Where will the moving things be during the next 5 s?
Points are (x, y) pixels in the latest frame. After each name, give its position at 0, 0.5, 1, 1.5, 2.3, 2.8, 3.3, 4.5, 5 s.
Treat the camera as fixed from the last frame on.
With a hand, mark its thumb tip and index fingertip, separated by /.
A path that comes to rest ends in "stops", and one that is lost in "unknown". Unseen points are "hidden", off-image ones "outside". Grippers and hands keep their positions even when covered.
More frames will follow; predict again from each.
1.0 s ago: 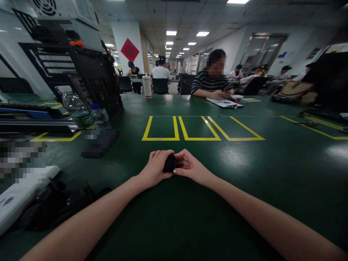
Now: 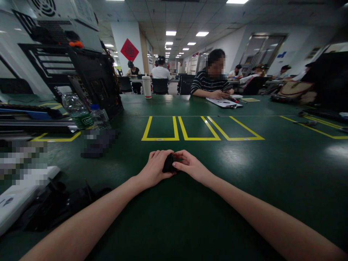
right hand: (175, 164)/(173, 157) (176, 166)/(174, 158) (175, 167)/(175, 159) (176, 171)/(175, 158) (176, 166)/(175, 159) (177, 172)/(175, 158) (176, 169)/(175, 158) (175, 170)/(174, 158) (175, 166)/(173, 158)

